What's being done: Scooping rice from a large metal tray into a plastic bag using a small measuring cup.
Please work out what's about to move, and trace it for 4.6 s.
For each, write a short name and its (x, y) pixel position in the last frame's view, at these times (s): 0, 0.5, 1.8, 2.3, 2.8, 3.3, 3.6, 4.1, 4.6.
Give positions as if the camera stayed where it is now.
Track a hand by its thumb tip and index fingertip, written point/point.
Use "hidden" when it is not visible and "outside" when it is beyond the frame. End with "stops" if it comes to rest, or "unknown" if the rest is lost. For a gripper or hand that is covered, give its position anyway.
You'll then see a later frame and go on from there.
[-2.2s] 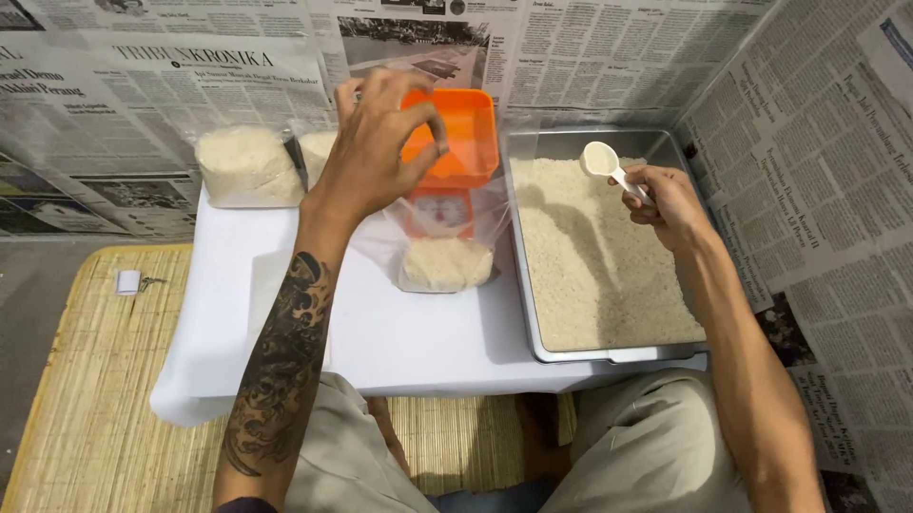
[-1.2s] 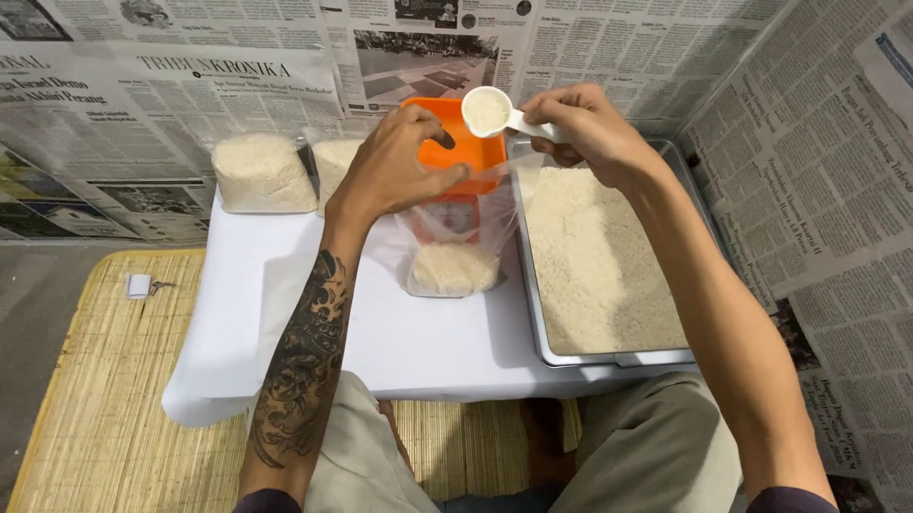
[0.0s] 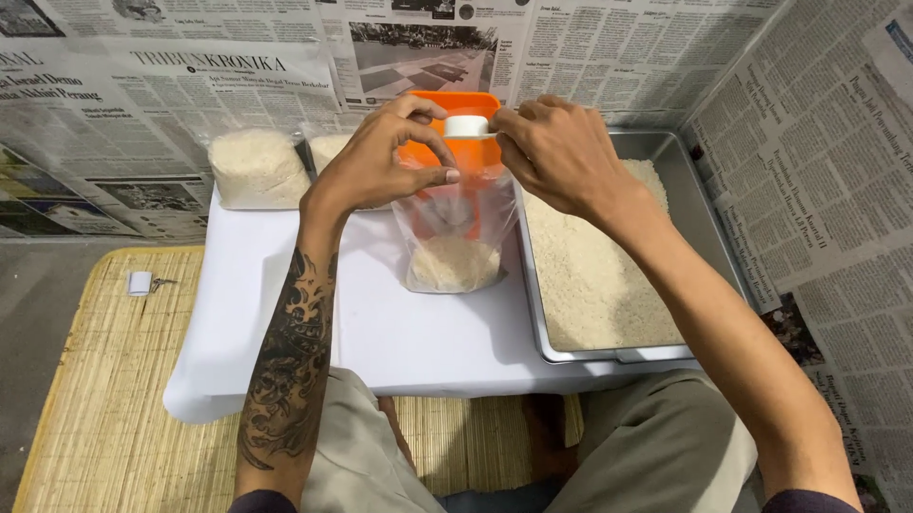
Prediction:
small white measuring scoop: (466, 127) (610, 174) (631, 227) (615, 223) (617, 210) (613, 155) (538, 100) (471, 118) (468, 117)
left hand: (452, 184)/(449, 169) (579, 199)/(581, 187) (567, 230)/(565, 227) (566, 231)/(562, 231) (577, 242)/(583, 231) (431, 121)/(433, 126) (433, 157)/(438, 134) (443, 161)/(436, 119) (435, 159)/(439, 115)
right hand: (509, 135)/(504, 127) (638, 199)/(631, 189) (647, 243)/(644, 244) (639, 229)/(639, 240) (643, 220)/(635, 230) (646, 168)/(626, 176) (579, 110)/(556, 116) (507, 118)/(513, 134) (509, 126)/(508, 128)

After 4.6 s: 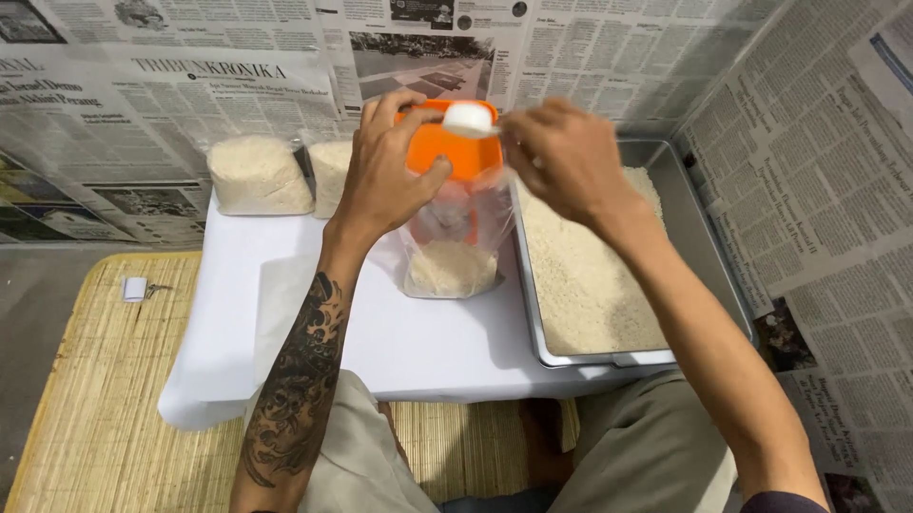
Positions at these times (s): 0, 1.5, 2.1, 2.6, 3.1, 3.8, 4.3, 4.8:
small white measuring scoop: (469, 121) (614, 228) (596, 236) (607, 218) (615, 190) (502, 105) (478, 128) (526, 87)
left hand: (437, 161)/(441, 118) (582, 215)/(574, 214) (583, 215)/(572, 216) (581, 215)/(570, 219) (562, 183)/(555, 188) (449, 177)/(445, 170) (447, 172)/(441, 175) (455, 166)/(455, 142)
right hand: (509, 130)/(509, 131) (630, 239)/(625, 240) (616, 241)/(614, 253) (633, 230)/(619, 233) (638, 208)/(623, 213) (543, 115)/(529, 124) (515, 129)/(510, 125) (571, 109)/(565, 102)

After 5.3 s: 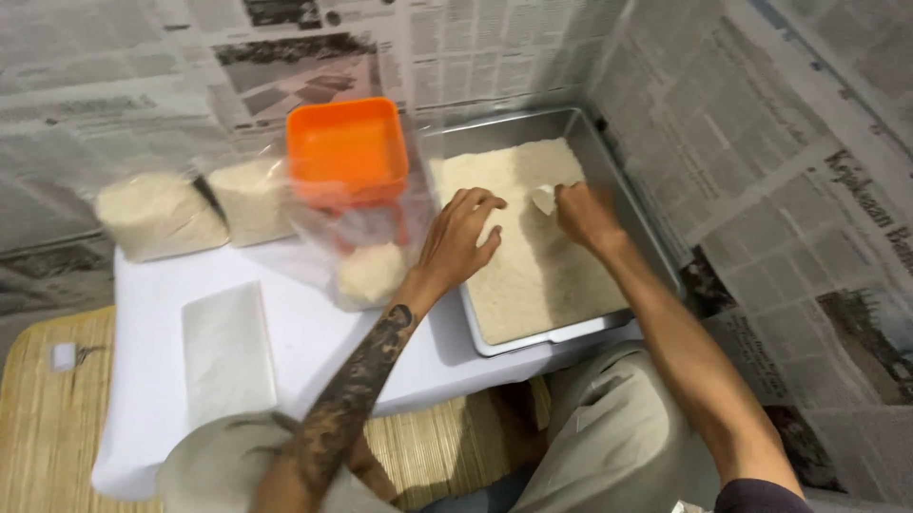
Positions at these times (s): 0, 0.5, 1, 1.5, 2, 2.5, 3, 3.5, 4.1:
small white measuring scoop: (544, 200) (549, 209) (532, 213) (532, 206) (530, 150) (432, 86) (353, 120) (349, 138) (527, 146)
open clear plastic bag partly filled with rice: (365, 249) (365, 249) (365, 249) (365, 249) (365, 249) (373, 248) (376, 244) (383, 243) (363, 241)
left hand: (495, 230)/(504, 206) (484, 217)/(493, 204) (486, 213)/(495, 204) (482, 217)/(492, 206) (512, 233)/(520, 220) (358, 167)/(345, 162) (353, 176)/(346, 178) (350, 179)/(341, 181) (462, 200)/(460, 174)
right hand: (565, 205)/(566, 207) (569, 213)/(569, 216) (545, 220)/(543, 222) (557, 209)/(559, 218) (561, 165)/(546, 171) (473, 94)/(462, 115) (391, 116)/(385, 117) (385, 141)/(384, 133) (552, 167)/(549, 159)

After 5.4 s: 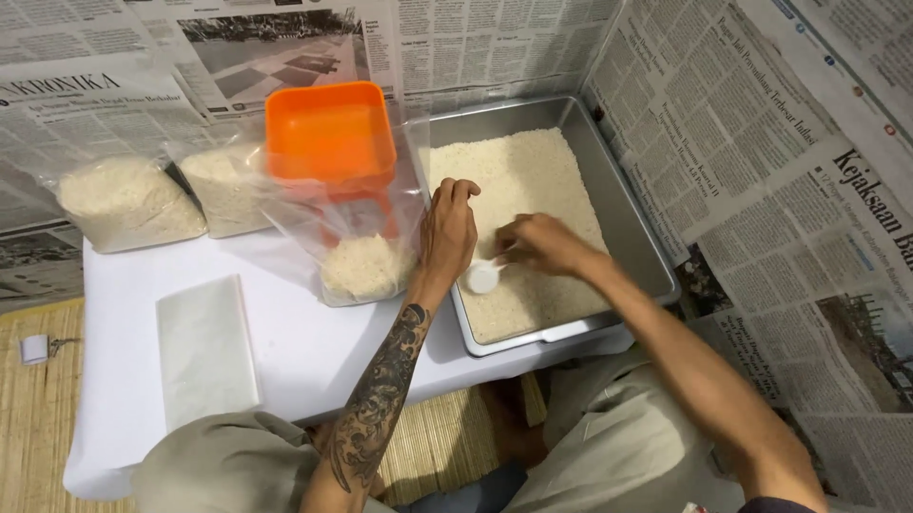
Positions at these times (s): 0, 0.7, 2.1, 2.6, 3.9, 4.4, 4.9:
small white measuring scoop: (484, 276) (548, 191) (538, 190) (528, 152) (314, 128) (481, 105) (574, 173)
left hand: (462, 206)/(475, 192) (466, 204)/(475, 195) (467, 201)/(476, 196) (485, 203)/(483, 196) (297, 195)/(298, 197) (361, 220)/(361, 208) (481, 219)/(483, 209)
right hand: (505, 258)/(505, 257) (558, 201)/(563, 218) (558, 194)/(562, 214) (558, 163)/(549, 176) (347, 124)/(349, 116) (505, 123)/(509, 124) (589, 189)/(589, 190)

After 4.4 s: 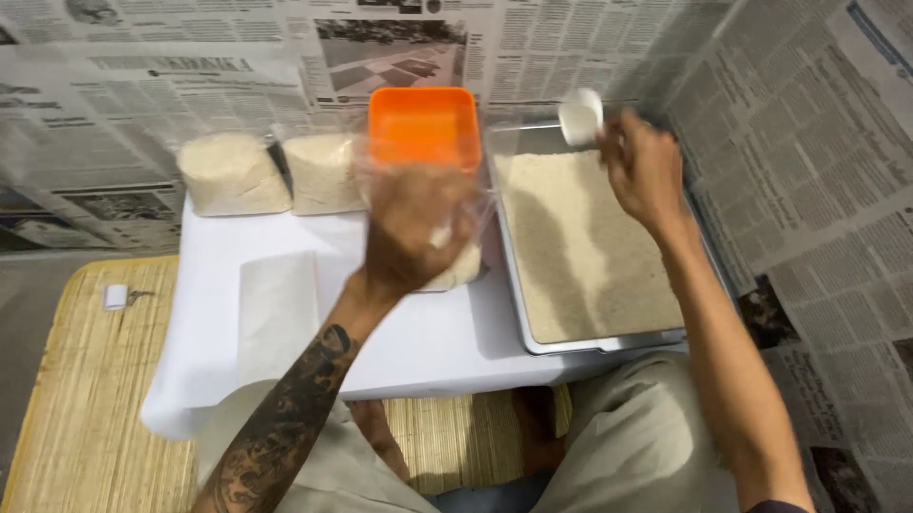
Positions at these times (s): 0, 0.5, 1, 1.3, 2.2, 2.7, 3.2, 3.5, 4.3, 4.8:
small white measuring scoop: (581, 117) (643, 198) (602, 222) (613, 231) (603, 206) (603, 161) (514, 73) (452, 90) (439, 110) (590, 108)
open clear plastic bag partly filled with rice: (451, 254) (451, 254) (451, 254) (451, 254) (451, 254) (451, 254) (451, 254) (432, 233) stops
left hand: (467, 200)/(470, 189) (553, 224)/(555, 216) (549, 229)/(546, 230) (549, 230)/(546, 231) (551, 231)/(547, 231) (550, 178)/(560, 165) (416, 150)/(411, 127) (426, 164)/(407, 115) (426, 166)/(407, 117) (432, 133)/(440, 116)
right hand: (601, 136)/(604, 138) (656, 216)/(656, 217) (610, 236)/(611, 235) (620, 230)/(619, 234) (626, 211)/(620, 219) (626, 177)/(614, 184) (542, 83)/(535, 96) (484, 95)/(478, 106) (475, 119)/(479, 106) (615, 124)/(614, 122)

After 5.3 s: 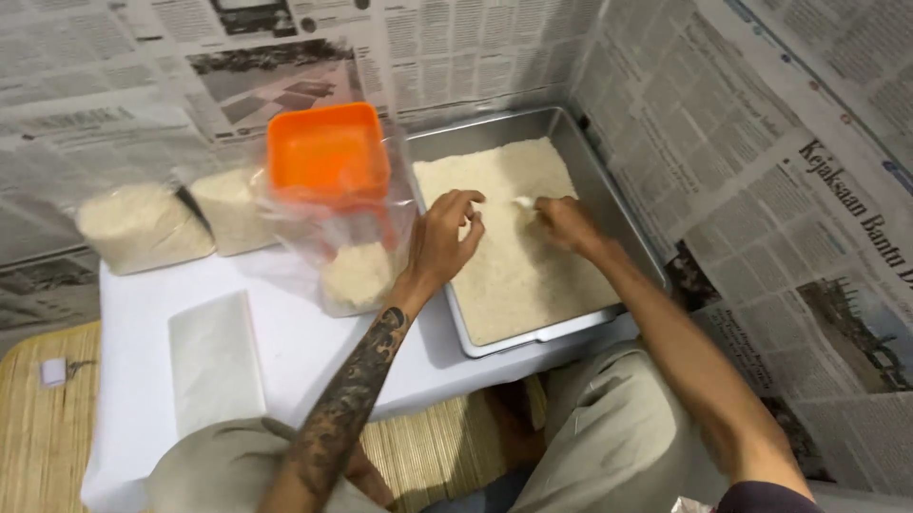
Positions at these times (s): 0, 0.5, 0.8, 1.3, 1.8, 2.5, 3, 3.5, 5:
small white measuring scoop: (525, 205) (523, 206) (513, 212) (518, 210) (527, 182) (401, 92) (319, 132) (307, 141) (537, 214)
left hand: (474, 215)/(481, 199) (474, 220)/(471, 212) (472, 221)/(470, 219) (474, 219)/(471, 220) (476, 217)/(475, 201) (271, 163)/(283, 148) (284, 180)/(276, 150) (277, 180)/(277, 146) (469, 228)/(470, 219)
right hand: (547, 223)/(538, 212) (544, 215)/(540, 209) (534, 217)/(530, 216) (542, 210)/(539, 222) (550, 193)/(545, 200) (440, 101)/(430, 113) (355, 127)/(350, 121) (344, 141)/(352, 136) (549, 222)/(551, 221)

